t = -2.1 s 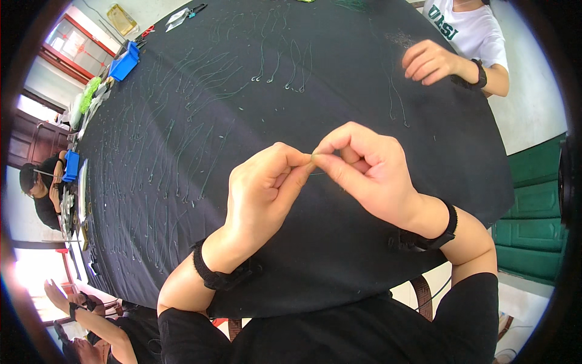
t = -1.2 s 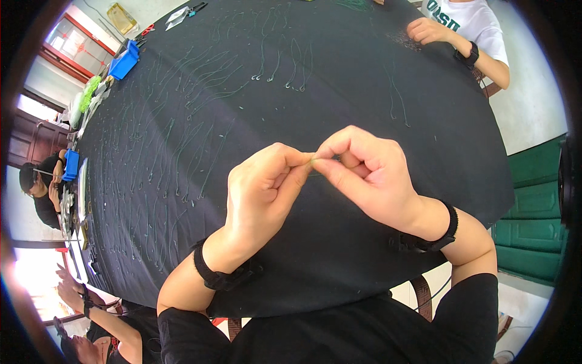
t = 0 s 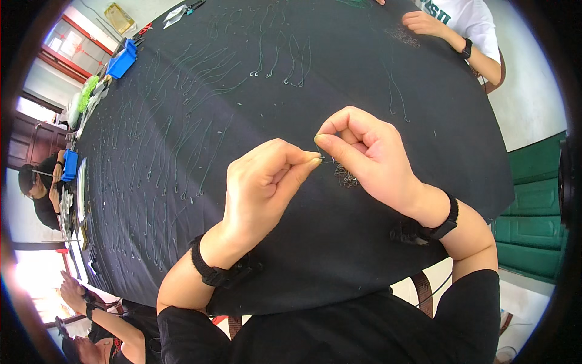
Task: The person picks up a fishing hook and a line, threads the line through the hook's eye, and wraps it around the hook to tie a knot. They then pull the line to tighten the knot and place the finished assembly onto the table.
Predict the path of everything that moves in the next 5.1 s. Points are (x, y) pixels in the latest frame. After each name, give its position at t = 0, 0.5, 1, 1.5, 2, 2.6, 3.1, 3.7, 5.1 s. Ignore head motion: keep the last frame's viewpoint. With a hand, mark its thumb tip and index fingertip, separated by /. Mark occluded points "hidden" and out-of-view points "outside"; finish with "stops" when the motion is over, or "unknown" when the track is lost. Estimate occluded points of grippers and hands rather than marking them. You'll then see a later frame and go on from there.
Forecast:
small metal fishing hook: (322, 158) (304, 142) (320, 156) (281, 125) (284, 130) (306, 149) (310, 150) (313, 151) (315, 154)
thin green fishing line: (323, 153) (305, 158) (320, 151) (288, 155) (286, 135) (308, 153) (312, 150) (317, 151) (318, 153)
left hand: (312, 162)/(301, 163) (294, 150)/(292, 149) (309, 160)/(300, 160) (270, 129)/(274, 127) (273, 132)/(278, 131) (298, 151)/(298, 148) (301, 151)/(301, 149) (305, 154)/(304, 151) (307, 157)/(304, 154)
right hand: (322, 142)/(325, 140) (316, 172)/(319, 169) (319, 142)/(320, 144) (306, 199)/(313, 195) (310, 186)/(301, 169) (319, 163)/(309, 152) (319, 157)/(321, 155) (327, 157)/(335, 155) (328, 159)/(332, 154)

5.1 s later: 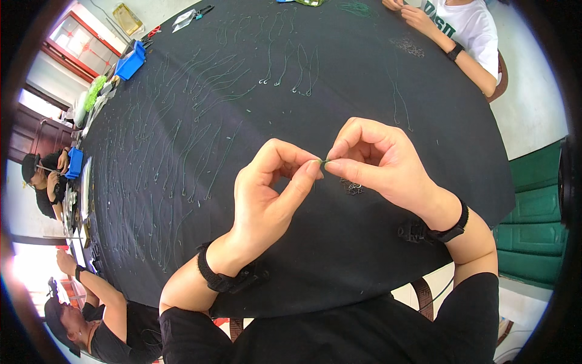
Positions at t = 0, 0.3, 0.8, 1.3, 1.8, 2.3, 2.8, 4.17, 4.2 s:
small metal fishing hook: (322, 163) (322, 164) (321, 163) (320, 161) (319, 160) (285, 133) (272, 123) (326, 163) (326, 163)
thin green fishing line: (325, 162) (326, 162) (324, 162) (323, 158) (323, 158) (356, 93) (383, 73) (330, 129) (330, 129)
left hand: (314, 165)/(311, 162) (316, 168)/(313, 163) (314, 166)/(311, 164) (314, 166)/(311, 164) (312, 166)/(310, 163) (279, 139)/(277, 138) (265, 127)/(263, 126) (316, 168)/(315, 161) (316, 168)/(315, 161)
right hand: (334, 168)/(338, 163) (335, 165)/(339, 158) (335, 170)/(335, 162) (336, 160)/(323, 152) (336, 160)/(334, 157) (443, 65)/(439, 62) (505, 50)/(503, 42) (337, 165)/(339, 165) (337, 165)/(340, 166)

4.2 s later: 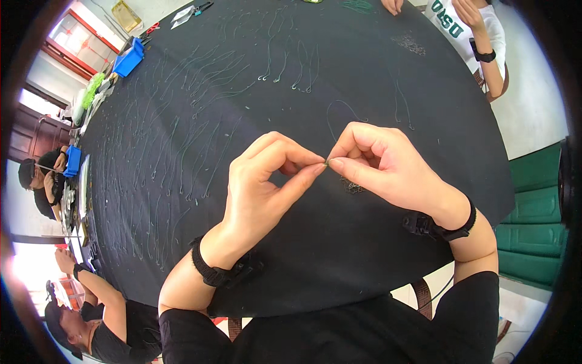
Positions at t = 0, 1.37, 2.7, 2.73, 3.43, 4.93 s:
small metal fishing hook: (326, 163) (326, 167) (333, 163) (333, 162) (326, 143) (368, 147)
thin green fishing line: (330, 127) (328, 127) (363, 151) (363, 148) (363, 111) (401, 105)
left hand: (315, 168)/(314, 161) (319, 170)/(314, 170) (327, 168)/(322, 166) (329, 168)/(324, 165) (320, 144)/(319, 145) (362, 150)/(352, 150)
right hand: (337, 165)/(340, 166) (340, 167)/(339, 163) (400, 143)/(407, 139) (407, 135)/(415, 132) (416, 70)/(423, 80) (441, 70)/(443, 72)

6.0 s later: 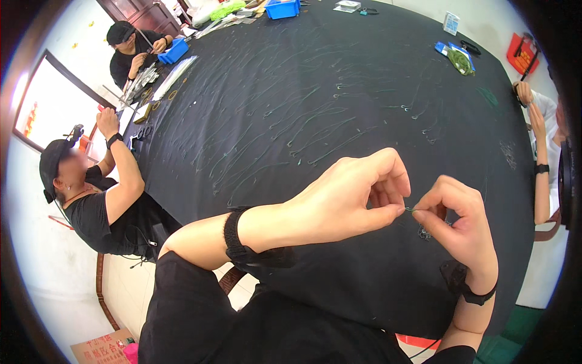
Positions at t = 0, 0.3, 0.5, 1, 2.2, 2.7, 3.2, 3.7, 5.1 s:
small metal fishing hook: (410, 209) (413, 210) (414, 211) (426, 196) (376, 173) (395, 194) hidden hidden hidden
thin green fishing line: (407, 209) (402, 219) (403, 211) (378, 191) (422, 171) (429, 174) (446, 167) (439, 175) (361, 42)
left hand: (398, 212)/(396, 194) (395, 218)/(396, 203) (385, 214)/(385, 199) (323, 192)/(323, 179) (375, 173)/(373, 165) (393, 193)/(390, 190) (413, 154)/(417, 145) (434, 167)/(436, 158) (363, 19)/(354, 20)
right hand: (415, 216)/(421, 207) (397, 229)/(401, 215) (420, 215)/(424, 216) (431, 199)/(434, 204) (483, 160)/(470, 165) (474, 158)/(469, 139) (464, 164)/(463, 140) (445, 182)/(444, 152) (449, 248)/(454, 223)

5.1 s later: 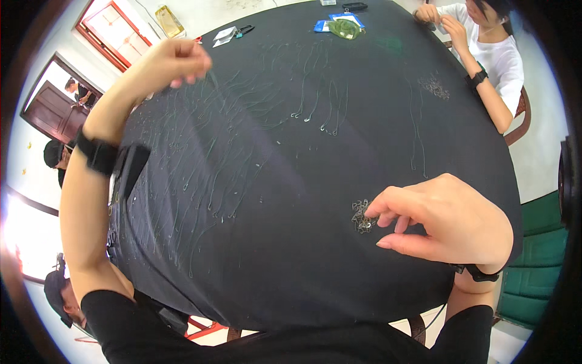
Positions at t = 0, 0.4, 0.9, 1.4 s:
left hand: (206, 64)/(202, 68) (236, 55)/(233, 57) (238, 41)/(236, 40) (332, 282)/(347, 256)
right hand: (388, 243)/(380, 216) (383, 219)/(380, 195) (428, 151)/(428, 143) (422, 156)/(424, 153)

